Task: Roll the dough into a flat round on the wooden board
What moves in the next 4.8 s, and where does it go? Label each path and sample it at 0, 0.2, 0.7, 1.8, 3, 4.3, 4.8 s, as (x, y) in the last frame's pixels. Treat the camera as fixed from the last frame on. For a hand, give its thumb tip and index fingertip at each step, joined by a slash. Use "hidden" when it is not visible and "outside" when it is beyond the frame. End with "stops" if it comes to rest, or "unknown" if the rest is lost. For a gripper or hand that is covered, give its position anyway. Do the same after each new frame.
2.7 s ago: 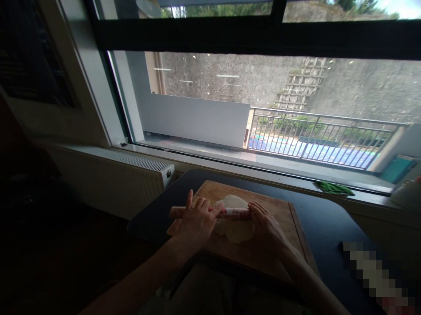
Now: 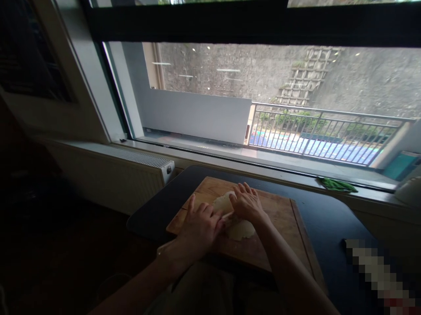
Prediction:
wooden rolling pin with red and white label: (215, 224) (213, 232) (216, 211) (216, 230) (250, 217) (248, 223) (240, 229)
left hand: (224, 221)/(226, 213) (219, 237)/(224, 220) (208, 208)/(210, 203) (202, 219)/(203, 206) unknown
right hand: (233, 195)/(234, 188) (247, 225)/(248, 212) (237, 195)/(239, 190) (226, 251)/(231, 226) (285, 251)/(271, 231) (278, 245)/(270, 237) (270, 258)/(264, 239)

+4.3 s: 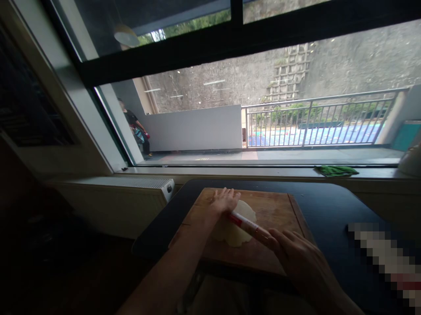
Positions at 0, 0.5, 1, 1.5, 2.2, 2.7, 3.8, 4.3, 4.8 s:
wooden rolling pin with red and white label: (246, 226) (239, 234) (241, 225) (227, 212) (229, 215) (228, 218) (231, 207) (233, 214) (233, 205)
left hand: (239, 195)/(234, 192) (224, 213)/(221, 203) (233, 200)/(231, 195) (215, 197)/(214, 196) (220, 210)/(217, 195) (220, 215)/(217, 198) (224, 199)/(222, 191) (223, 204)/(220, 195) (225, 194)/(221, 189)
right hand: (273, 243)/(266, 236) (269, 258)/(261, 240) (274, 246)/(262, 229) (237, 202)/(235, 199) (236, 211)/(237, 200) (236, 221)/(236, 205) (238, 201)/(238, 195) (239, 211)/(243, 201) (239, 197)/(242, 193)

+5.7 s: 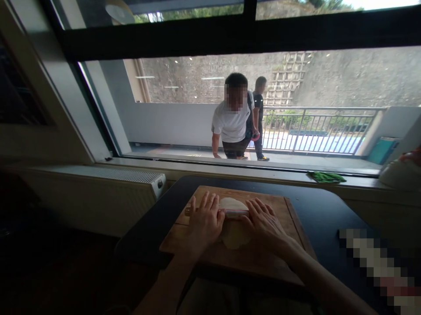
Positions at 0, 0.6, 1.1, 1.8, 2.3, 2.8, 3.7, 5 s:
wooden rolling pin with red and white label: (232, 214) (231, 209) (234, 199) (251, 212) (244, 221) (240, 221) (246, 222) (246, 203)
left hand: (224, 208)/(220, 196) (225, 197)/(220, 190) (225, 187)/(222, 186) (244, 190)/(240, 187) (233, 198)/(230, 189) (239, 193)/(236, 187) (238, 197)/(235, 187) (233, 207)/(231, 197)
right hand: (244, 213)/(245, 202) (244, 203)/(245, 196) (242, 193)/(242, 190) (266, 222)/(262, 223) (267, 248)/(252, 228) (257, 253)/(245, 232) (256, 255)/(251, 236) (257, 204)/(258, 196)

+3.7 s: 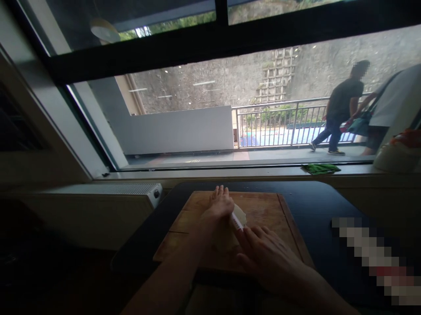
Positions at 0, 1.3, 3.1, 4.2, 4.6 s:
wooden rolling pin with red and white label: (237, 224) (237, 205) (219, 199) (231, 202) (231, 202)
left hand: (230, 199)/(227, 189) (223, 211)/(222, 200) (207, 204)/(208, 200) (218, 199)/(216, 193) (220, 195)/(219, 192)
right hand: (244, 256)/(240, 238) (248, 204)/(249, 196) (214, 199)/(215, 191) (231, 201)/(235, 194) (231, 199)/(236, 192)

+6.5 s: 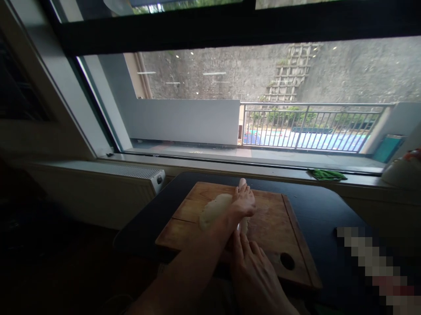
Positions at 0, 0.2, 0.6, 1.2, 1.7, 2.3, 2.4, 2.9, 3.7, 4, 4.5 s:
wooden rolling pin with red and white label: (239, 219) (226, 216) (229, 216) (233, 217) (221, 205) (231, 201) (231, 199) (229, 212) (227, 201) (225, 212) (227, 201)
right hand: (243, 261)/(233, 229) (242, 271)/(229, 240) (266, 193)/(252, 182) (254, 203)/(244, 200) (233, 191)/(234, 185) (241, 195)/(242, 190) (241, 195)/(241, 188) (234, 214)/(238, 200) (230, 193)/(233, 191) (230, 217)/(232, 204) (236, 194)/(236, 194)

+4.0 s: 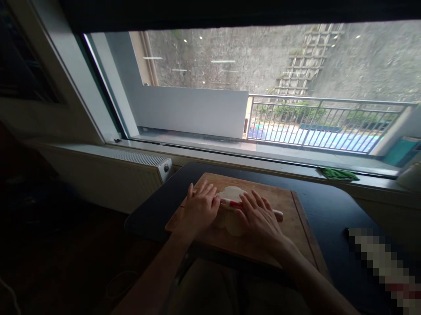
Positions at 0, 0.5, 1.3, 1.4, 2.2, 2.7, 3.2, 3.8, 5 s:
wooden rolling pin with red and white label: (234, 204) (235, 193) (236, 191) (234, 194) (234, 205) (237, 191) (237, 203) (237, 205) (253, 211)
left hand: (219, 195)/(220, 190) (226, 179)/(222, 179) (225, 178)/(223, 180) (224, 185)/(222, 184) (223, 200)/(218, 185) (228, 175)/(222, 169) (227, 198)/(223, 185) (226, 202)/(226, 193) (252, 179)/(250, 177)
right hand: (240, 209)/(241, 196) (246, 187)/(244, 187) (245, 185)/(245, 185) (245, 195)/(245, 190) (247, 206)/(248, 194) (246, 185)/(246, 180) (250, 206)/(250, 195) (256, 208)/(251, 199) (279, 235)/(265, 211)

